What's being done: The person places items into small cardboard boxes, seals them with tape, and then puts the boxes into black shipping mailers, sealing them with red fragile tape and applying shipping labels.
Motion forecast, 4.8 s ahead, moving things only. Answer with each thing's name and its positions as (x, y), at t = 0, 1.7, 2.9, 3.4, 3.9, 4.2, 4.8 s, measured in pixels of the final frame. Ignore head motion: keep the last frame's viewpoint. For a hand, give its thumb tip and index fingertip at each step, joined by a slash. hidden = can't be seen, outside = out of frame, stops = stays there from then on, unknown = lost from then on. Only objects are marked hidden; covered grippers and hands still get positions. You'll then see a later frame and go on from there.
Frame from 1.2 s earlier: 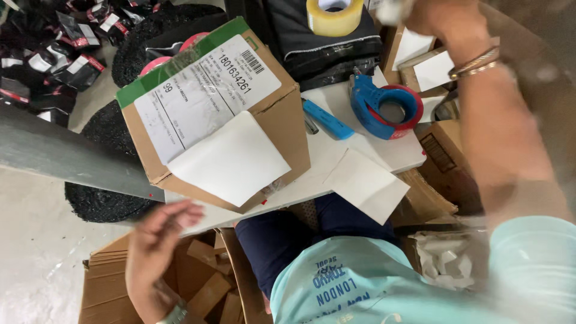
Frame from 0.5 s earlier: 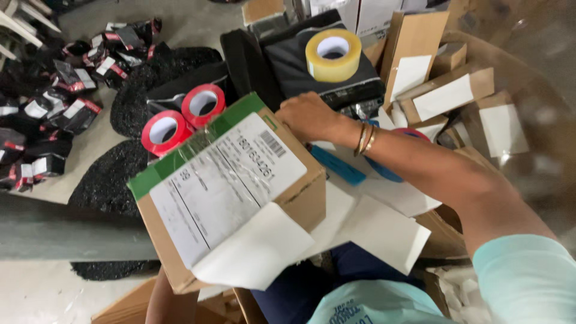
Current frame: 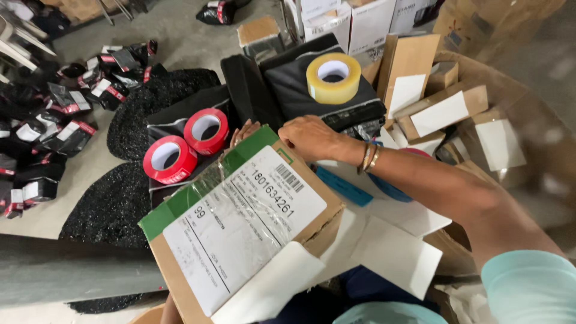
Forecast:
black plastic shipping mailer: (184, 110) (312, 186) (273, 233) outside outside outside outside
left hand: (250, 138)/(246, 133) outside outside unknown
right hand: (282, 149)/(293, 145) (405, 90)/(335, 7) (442, 267)/(384, 196) outside outside outside outside

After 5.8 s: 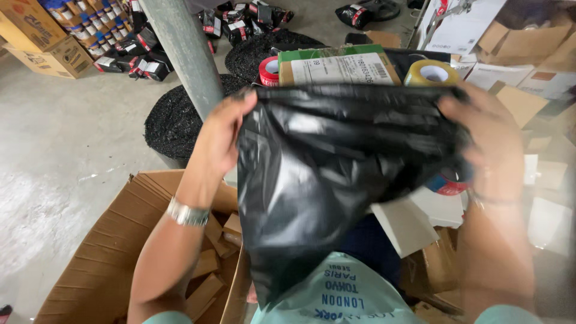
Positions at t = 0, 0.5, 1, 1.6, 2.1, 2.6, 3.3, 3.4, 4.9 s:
black plastic shipping mailer: (328, 167) (324, 158) (311, 159) (329, 105) (338, 105) (343, 99) (318, 113) (317, 107) (317, 132)
left hand: (250, 95)/(257, 102) (267, 65)/(272, 71) (268, 92)/(275, 96) (277, 133)/(276, 129) (277, 157)/(276, 152) (276, 119)/(275, 92) (268, 115)/(271, 122) (274, 121)/(273, 127) (254, 208)/(252, 179)
right hand: (452, 109)/(454, 89) (386, 65)/(380, 65) (392, 77)/(392, 64) (365, 144)/(364, 132) (361, 147)/(354, 140) (388, 111)/(373, 110) (359, 127)/(350, 129) (361, 128)/(352, 129) (352, 168)/(373, 125)

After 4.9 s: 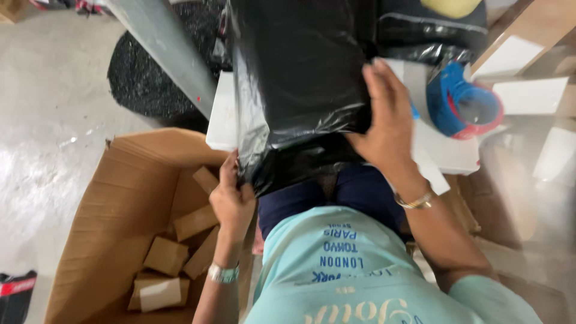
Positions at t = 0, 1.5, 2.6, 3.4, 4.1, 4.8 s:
black plastic shipping mailer: (301, 86) (307, 90) (322, 105) (308, 96) (298, 71) (303, 65)
left hand: (241, 181)/(233, 151) (236, 184)/(231, 163) (238, 192)/(237, 182) (237, 193)/(264, 172) (220, 175)/(227, 165) (231, 121)/(231, 125)
right hand: (348, 127)/(371, 71) (420, 139)/(418, 130) (318, 217)/(319, 213) (444, 172)/(419, 151) (404, 137)/(401, 130) (385, 87)/(385, 89)

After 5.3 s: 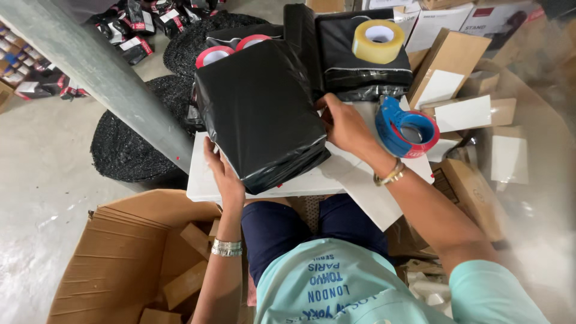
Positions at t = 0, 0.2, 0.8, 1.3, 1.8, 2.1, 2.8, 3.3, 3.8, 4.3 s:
black plastic shipping mailer: (261, 112) (265, 112) (271, 107) (270, 120) (267, 123) (257, 126) (257, 126) (257, 126) (255, 138) (225, 121)
blue dispenser with red fragile tape: (407, 129) (407, 129) (407, 129) (398, 128) (415, 113) (458, 139) (403, 200) (392, 158) (338, 187) (338, 171)
left hand: (225, 151)/(211, 137) (228, 141)/(225, 126) (269, 112)/(244, 76) (285, 118)/(256, 83) (267, 95)/(260, 73) (335, 136)/(365, 140) (330, 164)/(335, 169) (144, 85)/(146, 89) (214, 160)/(203, 148) (268, 181)/(215, 124)
right hand: (321, 121)/(320, 103) (318, 107)/(311, 111) (297, 172)/(290, 156) (391, 144)/(408, 110) (414, 135)/(417, 102) (506, 141)/(482, 110) (439, 233)/(428, 183) (434, 171)/(417, 137) (361, 193)/(351, 168) (364, 180)/(355, 154)

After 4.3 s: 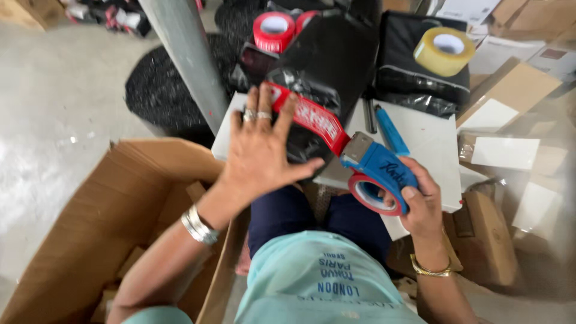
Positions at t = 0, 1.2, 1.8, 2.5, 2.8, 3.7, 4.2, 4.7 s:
black plastic shipping mailer: (315, 90) (325, 113) (312, 81) (304, 88) (295, 85) (286, 93) (319, 123) (323, 119)
blue dispenser with red fragile tape: (378, 176) (390, 171) (336, 125) (373, 155) (407, 133) (452, 146) stops
white shipping label: (396, 227) (396, 227) (396, 227) (396, 227) (396, 227) (396, 227) (396, 227) (405, 212)
left hand: (320, 163)/(289, 94) (241, 149)/(270, 141) (330, 168)/(292, 97) (318, 159)/(326, 137) (315, 170)/(313, 156) (283, 180)/(221, 145) (257, 131)/(231, 101) (313, 122)/(293, 86)
right hand: (405, 190)/(400, 163) (414, 181)/(405, 156) (335, 114)/(326, 94) (372, 163)/(367, 139) (398, 151)/(402, 129) (332, 96)/(345, 67) (414, 146)/(415, 126) (438, 216)/(435, 221)

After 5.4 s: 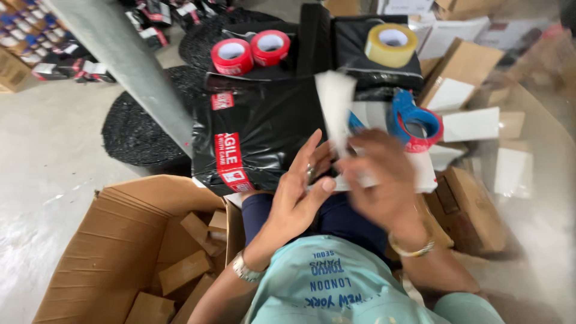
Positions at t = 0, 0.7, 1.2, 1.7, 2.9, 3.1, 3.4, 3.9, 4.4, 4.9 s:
black plastic shipping mailer: (263, 133) (263, 133) (263, 133) (263, 133) (267, 141) (270, 146) (277, 150) (273, 145) hidden hidden
white shipping label: (336, 110) (301, 125) (362, 135) (333, 137) (238, 127) (236, 134) (249, 140) (248, 136) hidden hidden
left hand: (329, 178)/(320, 145) (303, 141)/(309, 130) (340, 170)/(338, 140) (301, 175)/(309, 172) (273, 139)/(275, 109) (316, 138)/(316, 108) (278, 158)/(265, 123) (225, 178)/(192, 162) unknown
right hand: (348, 162)/(354, 158) (347, 170)/(345, 166) (352, 174)/(352, 172) (343, 176)/(343, 178) unknown

